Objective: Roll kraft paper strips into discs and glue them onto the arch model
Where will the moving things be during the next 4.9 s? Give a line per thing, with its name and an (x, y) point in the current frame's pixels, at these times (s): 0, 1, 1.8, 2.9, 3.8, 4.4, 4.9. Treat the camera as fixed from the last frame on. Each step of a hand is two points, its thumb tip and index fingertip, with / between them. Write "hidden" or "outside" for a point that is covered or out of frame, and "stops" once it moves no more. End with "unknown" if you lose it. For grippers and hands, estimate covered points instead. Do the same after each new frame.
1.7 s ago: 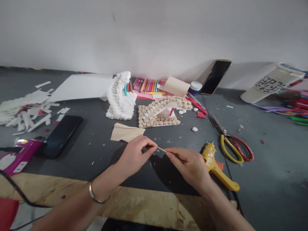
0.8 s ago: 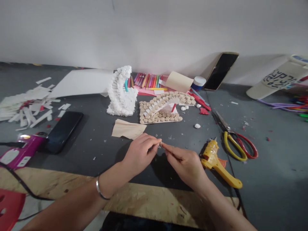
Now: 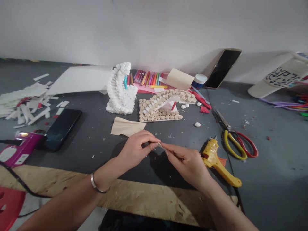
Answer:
narrow kraft paper strip: (160, 145) (160, 149) (161, 149) (167, 143) (176, 81) (174, 82) (171, 76)
left hand: (158, 143)/(161, 144) (160, 148)/(156, 150) (161, 149)/(158, 150) (166, 142)/(164, 143) (174, 86)/(173, 86) (174, 81)/(165, 83) (177, 78)/(169, 79)
right hand: (170, 151)/(161, 146) (168, 152)/(161, 149) (167, 152)/(161, 151) (171, 144)/(166, 143) (181, 85)/(176, 90) (184, 87)/(177, 89) (183, 80)/(175, 85)

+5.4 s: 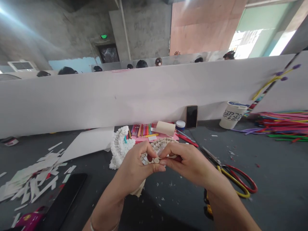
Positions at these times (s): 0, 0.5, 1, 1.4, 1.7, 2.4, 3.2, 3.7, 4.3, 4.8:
narrow kraft paper strip: (157, 160) (160, 152) (161, 148) (158, 156) (160, 155) (160, 151) (159, 146) (159, 147) (158, 144) (165, 148)
left hand: (165, 164)/(152, 161) (160, 154)/(161, 150) (158, 149)/(160, 146) (162, 159)/(154, 157) (158, 157)/(158, 154) (159, 151)/(160, 148) (159, 150)/(159, 146) (156, 143)/(157, 143) (158, 147)/(156, 139) (157, 144)/(159, 143)
right hand: (162, 158)/(163, 163) (163, 152)/(164, 156) (165, 150)/(166, 155) (163, 155)/(165, 159) (163, 154)/(166, 157) (166, 151)/(168, 156) (167, 145)/(166, 151) (163, 142)/(162, 144) (174, 143)/(174, 146) (172, 147)/(178, 145)

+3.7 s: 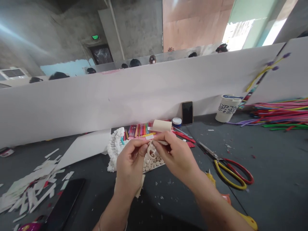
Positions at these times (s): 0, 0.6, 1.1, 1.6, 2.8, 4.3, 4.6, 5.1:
left hand: (148, 144)/(150, 143) (150, 148)/(148, 139) (150, 145)/(152, 143) (152, 150)/(153, 150) (148, 149)/(153, 143) (148, 147)/(149, 146) stops
right hand: (156, 143)/(154, 144) (166, 143)/(166, 146) (164, 147)/(170, 145) (160, 149)/(155, 148) (157, 149)/(154, 152) (157, 147)/(157, 150) (158, 150)/(154, 155) (158, 150)/(154, 154)

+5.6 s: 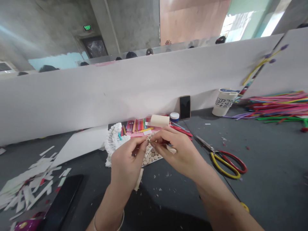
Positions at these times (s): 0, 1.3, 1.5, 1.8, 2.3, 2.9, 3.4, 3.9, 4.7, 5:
narrow kraft paper strip: (149, 139) (148, 141) (148, 145) (149, 140) (150, 141) (147, 144) (147, 148) (149, 143) (148, 139) (146, 140)
left hand: (146, 142)/(148, 139) (147, 142)/(144, 141) (151, 148)/(143, 146) (148, 145)/(146, 143) (148, 144)/(152, 138) (149, 145)/(143, 143) (151, 151)/(143, 148) (149, 147)/(151, 136) (147, 142)/(149, 135) (147, 142)/(143, 137)

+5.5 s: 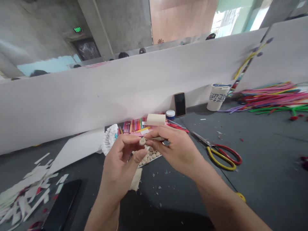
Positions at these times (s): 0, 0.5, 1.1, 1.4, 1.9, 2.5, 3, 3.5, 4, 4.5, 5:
narrow kraft paper strip: (143, 141) (143, 142) (142, 146) (141, 151) (143, 145) (142, 147) (143, 144) (145, 143) (158, 149) (167, 183) (153, 177)
yellow hot glue gun: (241, 197) (241, 197) (241, 197) (241, 197) (241, 197) (241, 197) (241, 197) (241, 197) (241, 197) (213, 180) (187, 186)
left hand: (146, 149)/(139, 143) (142, 144)/(144, 137) (145, 149)/(138, 144) (149, 156)/(137, 151) (143, 148)/(146, 138) (148, 150)/(139, 146) (143, 148)/(147, 138) (148, 146)/(145, 139) (162, 153)/(156, 146) (171, 187)/(166, 181) (156, 178)/(154, 175)
right hand: (147, 142)/(145, 144) (147, 142)/(148, 143) (149, 145)/(144, 147) (145, 149)/(143, 151) (147, 145)/(146, 146) (148, 143)/(144, 146) (146, 144)/(149, 146) (151, 142)/(151, 144) (220, 147)/(213, 134) (223, 188)/(213, 177) (183, 197)/(189, 196)

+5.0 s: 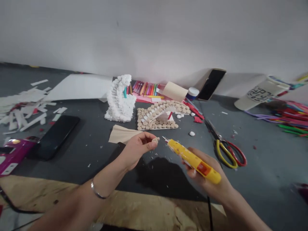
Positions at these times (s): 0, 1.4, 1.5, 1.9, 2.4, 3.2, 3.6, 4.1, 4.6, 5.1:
yellow hot glue gun: (193, 161) (185, 167) stops
right hand: (184, 168)/(187, 168) (175, 169)/(186, 173) (176, 169)/(188, 173) (175, 166)/(187, 172) (175, 170)/(188, 174) (176, 168)/(188, 174) (174, 169)/(188, 175) (175, 169)/(188, 174) (174, 169)/(189, 174) (175, 166)/(189, 172)

